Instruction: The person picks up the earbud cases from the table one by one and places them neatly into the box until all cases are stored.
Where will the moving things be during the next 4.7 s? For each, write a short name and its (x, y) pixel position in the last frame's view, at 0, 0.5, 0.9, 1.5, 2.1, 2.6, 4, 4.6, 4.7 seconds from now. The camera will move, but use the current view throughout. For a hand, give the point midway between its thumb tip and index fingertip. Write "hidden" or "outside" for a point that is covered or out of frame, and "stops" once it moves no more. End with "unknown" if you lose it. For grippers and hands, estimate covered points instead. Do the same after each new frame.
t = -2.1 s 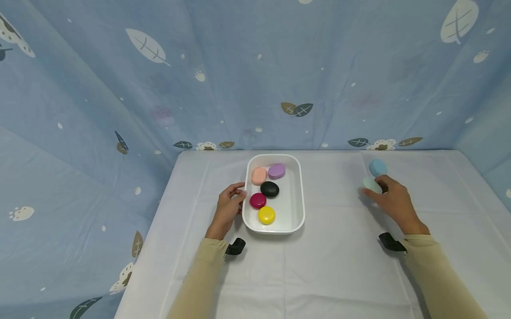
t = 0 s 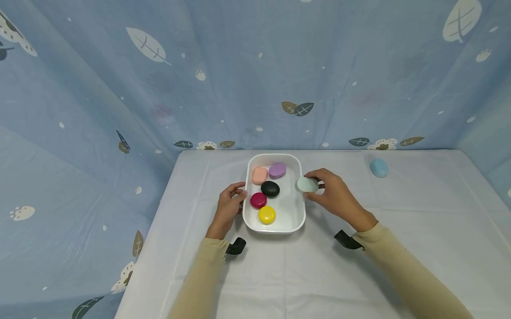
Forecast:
mint green oval earbud case: (307, 184) (294, 188) (287, 191) (282, 193) (280, 195) (279, 197) (289, 201) stops
right hand: (305, 187) (292, 191) (285, 195) (279, 197) (277, 200) (277, 201) (355, 179) (375, 175) (377, 175)

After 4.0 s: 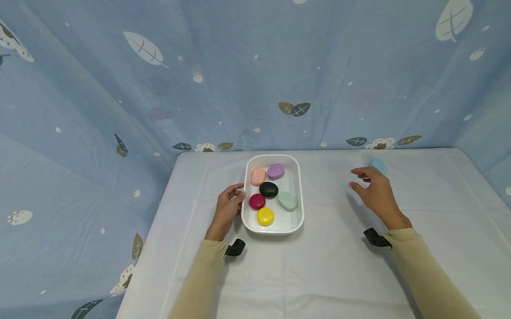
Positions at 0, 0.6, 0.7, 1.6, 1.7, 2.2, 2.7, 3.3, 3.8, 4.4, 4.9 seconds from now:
light blue earbud case: (377, 167) (377, 167) (377, 167) (377, 166) (377, 166) (376, 166) (375, 168) (361, 168) (336, 169) (312, 177) (294, 185)
right hand: (352, 179) (373, 174) (375, 174) (381, 167) (380, 166) (379, 165) (376, 167) (360, 168) (336, 169) (308, 179) (291, 187)

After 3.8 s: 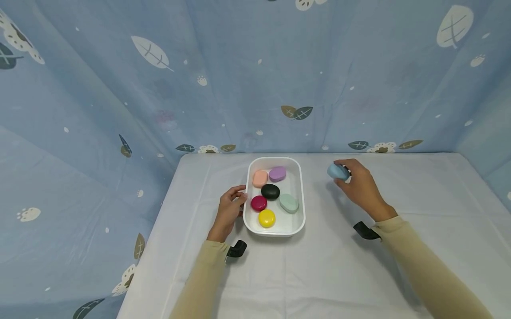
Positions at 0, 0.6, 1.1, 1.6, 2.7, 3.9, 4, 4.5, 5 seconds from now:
light blue earbud case: (338, 172) (313, 180) (296, 187) (283, 193) (275, 203) (277, 208) (278, 209) stops
right hand: (337, 172) (310, 182) (292, 190) (279, 195) (270, 205) (272, 209) (272, 208) (282, 203) (311, 195)

